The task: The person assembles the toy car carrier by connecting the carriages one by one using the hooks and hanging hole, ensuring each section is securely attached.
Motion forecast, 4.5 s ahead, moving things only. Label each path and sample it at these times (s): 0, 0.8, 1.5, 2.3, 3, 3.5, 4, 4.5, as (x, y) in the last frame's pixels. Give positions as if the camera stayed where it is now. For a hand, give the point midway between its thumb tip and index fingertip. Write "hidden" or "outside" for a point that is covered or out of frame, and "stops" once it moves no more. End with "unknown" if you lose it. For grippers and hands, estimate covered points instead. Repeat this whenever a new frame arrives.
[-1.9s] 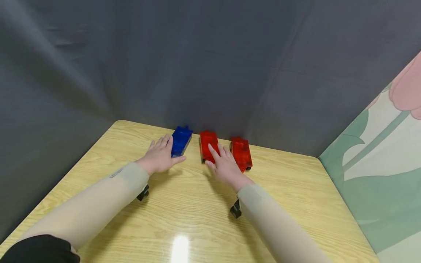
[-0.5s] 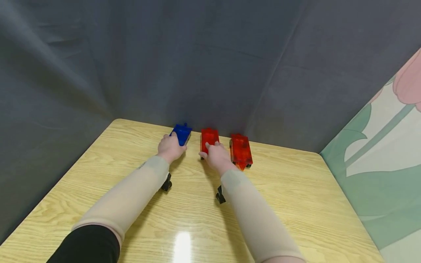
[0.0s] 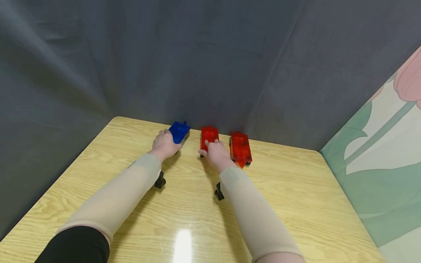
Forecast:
blue toy carriage: (176, 136) (175, 142) (170, 156) (170, 171) (168, 174) (167, 173) (167, 173) hidden
left hand: (179, 136) (174, 142) (172, 155) (171, 169) (168, 171) (176, 170) (188, 172) unknown

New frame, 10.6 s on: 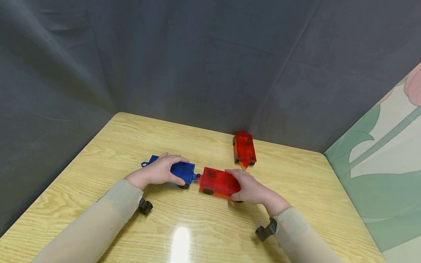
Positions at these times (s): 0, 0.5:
right hand: (233, 183) (243, 186)

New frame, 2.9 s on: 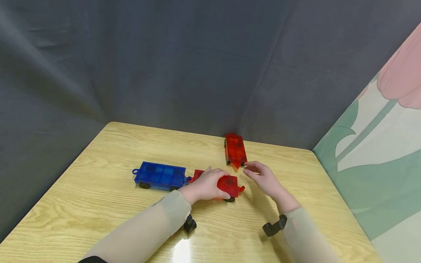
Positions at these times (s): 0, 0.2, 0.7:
right hand: (248, 168) (251, 155) (248, 146)

